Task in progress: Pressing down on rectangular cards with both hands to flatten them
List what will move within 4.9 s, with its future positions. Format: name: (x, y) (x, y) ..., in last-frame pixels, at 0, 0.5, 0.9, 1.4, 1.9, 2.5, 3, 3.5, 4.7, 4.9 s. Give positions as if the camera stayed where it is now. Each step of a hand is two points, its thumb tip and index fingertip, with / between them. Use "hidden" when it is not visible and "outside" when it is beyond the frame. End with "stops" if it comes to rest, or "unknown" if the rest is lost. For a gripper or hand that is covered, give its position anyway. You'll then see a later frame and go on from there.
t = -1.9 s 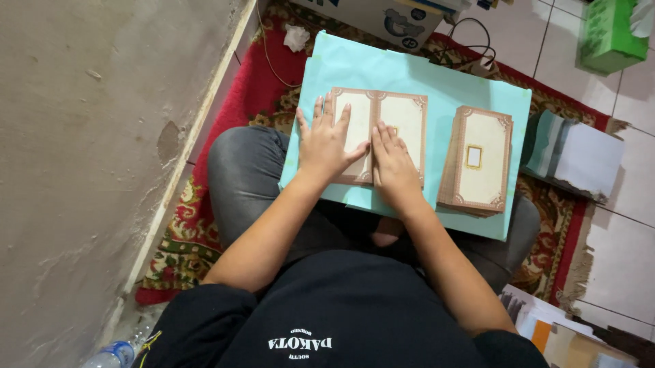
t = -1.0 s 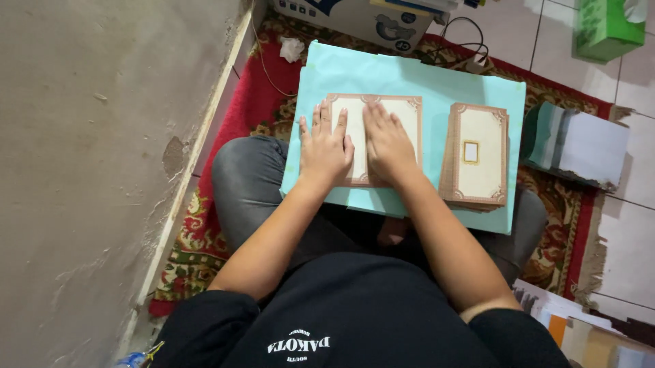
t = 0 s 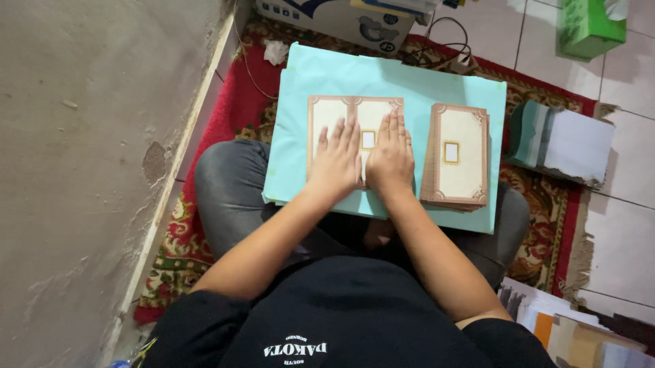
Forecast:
cream folding card with brown ornate border: (458, 153) (458, 153) (458, 153) (458, 153) (459, 153) (447, 136) (359, 142) stops
left hand: (361, 157)/(359, 125) (365, 129)/(360, 100) (358, 154)/(360, 125) (356, 162)/(358, 132) (348, 157)/(348, 134) (311, 143)/(316, 127) (304, 138)/(300, 116) (340, 149)/(321, 122) (342, 156)/(319, 121) (340, 155)/(318, 120)
right hand: (378, 147)/(386, 117) (380, 148)/(386, 118) (379, 148)/(386, 117) (375, 146)/(385, 118) (435, 171)/(481, 145) (433, 178)/(446, 174) (385, 156)/(410, 126) (387, 154)/(411, 126) (352, 163)/(345, 135) (353, 134)/(347, 104)

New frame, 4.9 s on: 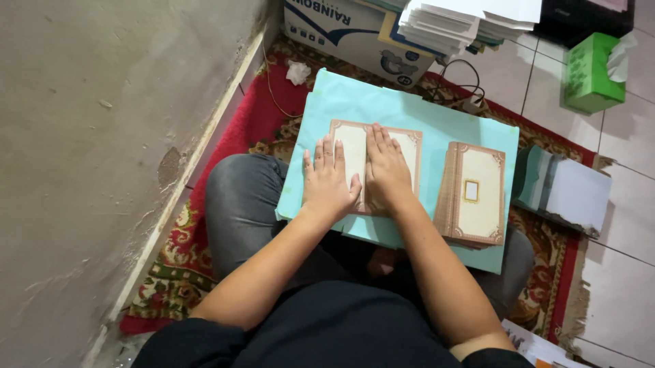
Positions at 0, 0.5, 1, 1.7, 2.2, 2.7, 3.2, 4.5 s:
left hand: (357, 180)/(339, 143) (355, 179)/(338, 143) (385, 153)/(381, 125) (383, 150)/(382, 123) (359, 170)/(353, 140) (353, 168)/(349, 139) (353, 171)/(346, 140) (368, 201)/(378, 172)
right hand: (370, 160)/(367, 131) (379, 156)/(383, 127) (394, 171)/(409, 148) (394, 172)/(410, 148) (364, 191)/(370, 160) (360, 169)/(367, 140) (381, 150)/(396, 128) (400, 219)/(399, 200)

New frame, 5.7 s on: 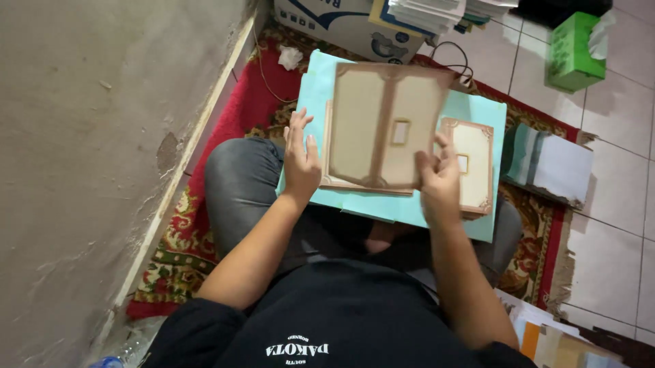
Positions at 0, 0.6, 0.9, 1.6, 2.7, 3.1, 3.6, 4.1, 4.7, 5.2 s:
cream folding card with brown ornate border: (387, 127) (369, 146) stops
left hand: (307, 136)/(312, 116) (348, 153)/(336, 123) (350, 155)/(335, 123) (355, 157)/(332, 121) (354, 156)/(332, 121) (353, 156)/(342, 125) (348, 151)/(338, 123) (367, 138)/(367, 115) (353, 153)/(351, 123) (358, 155)/(350, 122)
right hand: (422, 153)/(432, 136) (403, 165)/(421, 141) (403, 163)/(421, 139) (392, 178)/(404, 154) (369, 162)/(359, 132) (363, 152)/(359, 121) (390, 151)/(397, 124) (389, 149)/(397, 124) (357, 153)/(357, 125) (383, 147)/(397, 123)

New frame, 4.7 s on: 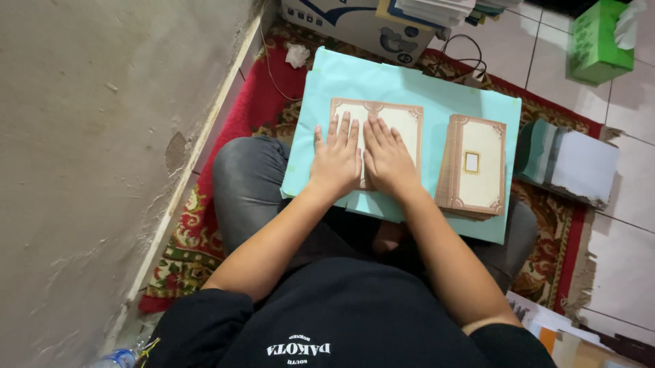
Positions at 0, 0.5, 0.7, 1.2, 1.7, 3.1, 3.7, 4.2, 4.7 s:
left hand: (359, 152)/(357, 122) (365, 154)/(356, 120) (382, 143)/(367, 112) (371, 175)/(377, 144) (384, 135)/(383, 107) (354, 165)/(356, 136) (352, 166)/(353, 137) stops
right hand: (363, 152)/(364, 123) (390, 146)/(405, 121) (395, 149)/(410, 125) (394, 149)/(409, 124) (394, 150)/(410, 124) (372, 168)/(376, 138) (366, 159)/(367, 131) (472, 184)/(519, 174) (499, 183)/(502, 185)

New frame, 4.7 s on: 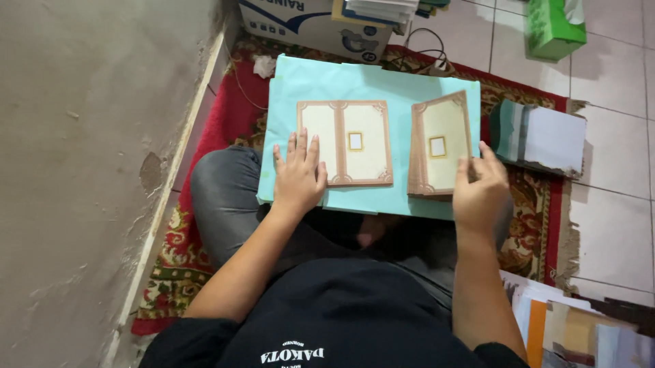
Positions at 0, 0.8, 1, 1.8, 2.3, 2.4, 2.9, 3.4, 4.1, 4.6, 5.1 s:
cream folding card with brown ornate border: (443, 144) (347, 140) stops
left hand: (323, 166)/(317, 138) (316, 158)/(306, 134) (327, 161)/(313, 136) (331, 164)/(313, 136) (331, 165)/(311, 138) (331, 165)/(311, 139) (333, 166)/(311, 140) (330, 168)/(309, 141) (350, 146)/(348, 117) (330, 146)/(326, 118) (328, 146)/(324, 118)
right hand: (463, 163)/(467, 164) (392, 153)/(398, 131) (389, 153)/(395, 131) (381, 162)/(394, 128) (348, 154)/(338, 126) (347, 164)/(336, 137) (344, 156)/(334, 128) (348, 129)/(360, 105) (360, 144)/(374, 119) (335, 154)/(336, 125) (333, 155)/(335, 127)

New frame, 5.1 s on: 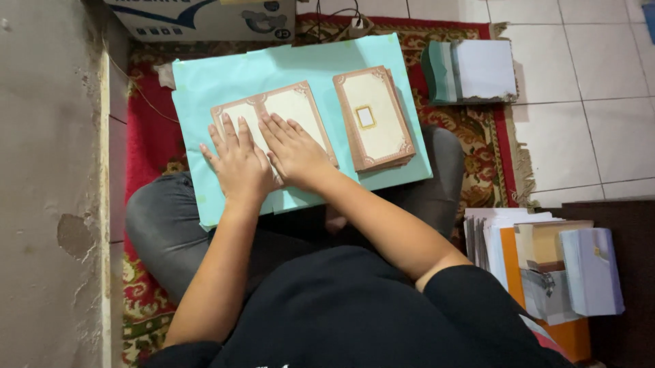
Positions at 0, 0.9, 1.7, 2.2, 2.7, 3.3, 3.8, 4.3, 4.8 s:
left hand: (257, 148)/(242, 119) (257, 145)/(239, 120) (275, 125)/(270, 100) (260, 139)/(246, 114) (261, 142)/(246, 116) (263, 142)/(243, 117) (271, 145)/(256, 116) (276, 113)/(257, 85) (276, 130)/(265, 99)
right hand: (267, 155)/(258, 124) (275, 158)/(257, 129) (289, 135)/(283, 105) (282, 145)/(275, 115) (263, 124)/(245, 96) (274, 157)/(264, 127) (293, 129)/(303, 98) stops

